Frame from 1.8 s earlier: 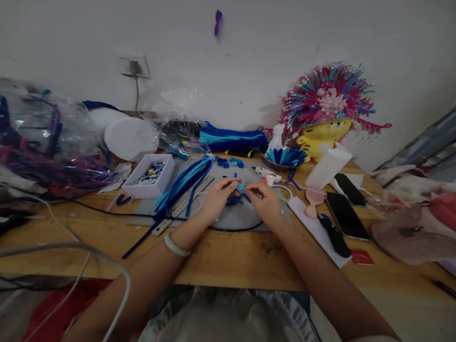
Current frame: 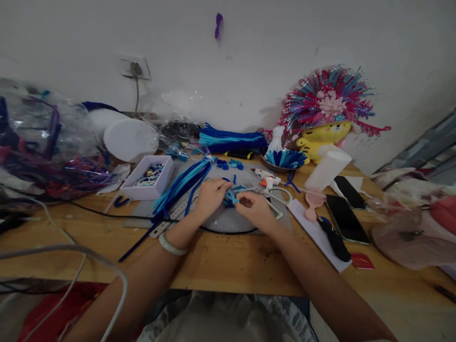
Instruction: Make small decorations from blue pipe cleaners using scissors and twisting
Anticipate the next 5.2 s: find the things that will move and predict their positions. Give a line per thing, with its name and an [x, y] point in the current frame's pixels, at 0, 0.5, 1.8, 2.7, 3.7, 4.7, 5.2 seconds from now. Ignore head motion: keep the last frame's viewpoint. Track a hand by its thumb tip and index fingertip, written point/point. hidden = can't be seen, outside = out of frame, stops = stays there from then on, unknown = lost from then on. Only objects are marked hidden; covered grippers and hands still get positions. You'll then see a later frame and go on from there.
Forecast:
light blue pipe cleaner: [232, 197] [233, 194] [245, 191] [240, 189] [244, 193] [246, 191] [244, 197]
left hand: [232, 184]/[232, 193] [225, 177]/[228, 182] [243, 196]/[246, 190] [243, 191]/[240, 193] [245, 195]/[242, 195] [243, 193]/[246, 192] [243, 195]/[243, 196]
right hand: [236, 205]/[237, 208] [239, 201]/[240, 204] [251, 190]/[253, 195] [246, 190]/[244, 193] [248, 196]/[245, 198] [250, 196]/[248, 199] [249, 197]/[248, 194]

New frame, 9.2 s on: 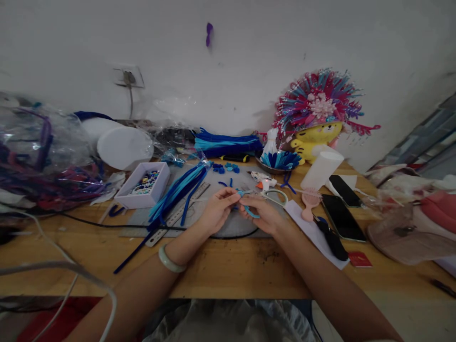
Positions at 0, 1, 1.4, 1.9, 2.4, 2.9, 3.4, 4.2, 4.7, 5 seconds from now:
left hand: [241, 197]/[238, 196] [240, 198]/[240, 190] [241, 198]/[241, 194] [236, 198]/[235, 203] [238, 203]/[236, 208] [240, 202]/[240, 207] [237, 197]/[236, 199] [237, 200]/[239, 201] [240, 198]/[241, 200] [236, 195]/[237, 199]
right hand: [239, 200]/[242, 204] [241, 197]/[236, 197] [244, 196]/[236, 195] [242, 197]/[239, 198] [243, 195]/[242, 199] [243, 195]/[243, 200] [243, 194]/[242, 195] [240, 200]/[238, 196] [245, 192]/[243, 204] [241, 196]/[241, 204]

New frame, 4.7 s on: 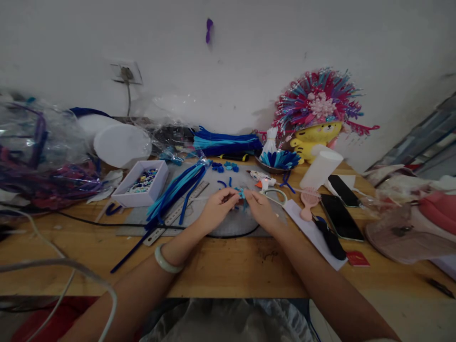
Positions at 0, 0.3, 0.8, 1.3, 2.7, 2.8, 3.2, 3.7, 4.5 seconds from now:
right hand: [244, 192]/[242, 203] [240, 195]/[240, 204] [241, 196]/[240, 196] [242, 196]/[242, 196] [240, 193]/[240, 195] [239, 195]/[240, 198] [240, 198]/[240, 201] [241, 200]/[240, 197] [238, 202]/[240, 205]

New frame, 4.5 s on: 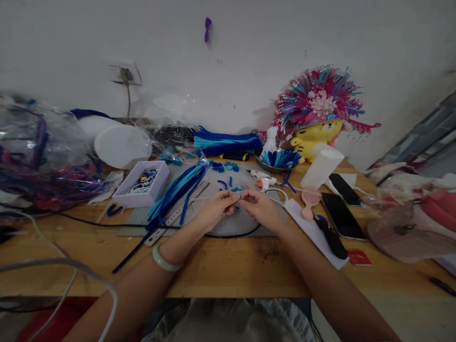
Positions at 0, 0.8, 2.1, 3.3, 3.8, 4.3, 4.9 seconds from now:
left hand: [241, 197]/[236, 202] [241, 199]/[242, 195] [241, 196]/[238, 195] [239, 194]/[236, 194] [243, 199]/[240, 200] stops
right hand: [238, 201]/[241, 204] [240, 194]/[243, 204] [243, 191]/[245, 202] [240, 196]/[242, 197] stops

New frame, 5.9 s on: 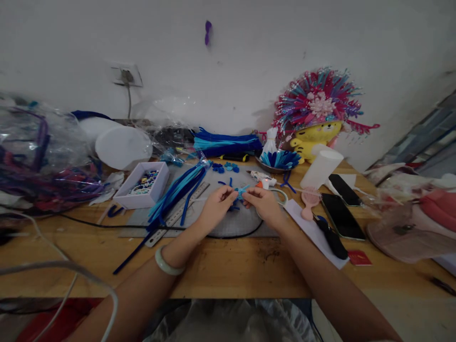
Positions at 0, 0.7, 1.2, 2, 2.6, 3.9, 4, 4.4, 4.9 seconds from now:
light blue pipe cleaner: [240, 193] [238, 193] [238, 193] [241, 196] [217, 173] [225, 185] stops
white-handled scissors: [276, 194] [276, 194] [276, 194] [276, 194] [255, 194] [238, 200] [237, 201] [237, 202] [247, 192]
left hand: [238, 193]/[235, 199] [236, 191]/[235, 197] [240, 196]/[237, 195] [242, 197]/[240, 195] [216, 177]/[212, 176] [227, 186]/[224, 185] [227, 187]/[224, 186] [228, 188]/[225, 186] [224, 184]/[221, 182]
right hand: [241, 194]/[242, 198] [241, 194]/[241, 197] [241, 194]/[241, 196] [244, 191]/[244, 191] [258, 195]/[259, 191] [229, 216]/[237, 215] [229, 218]/[237, 217] [231, 216]/[236, 219] [241, 191]/[239, 207]

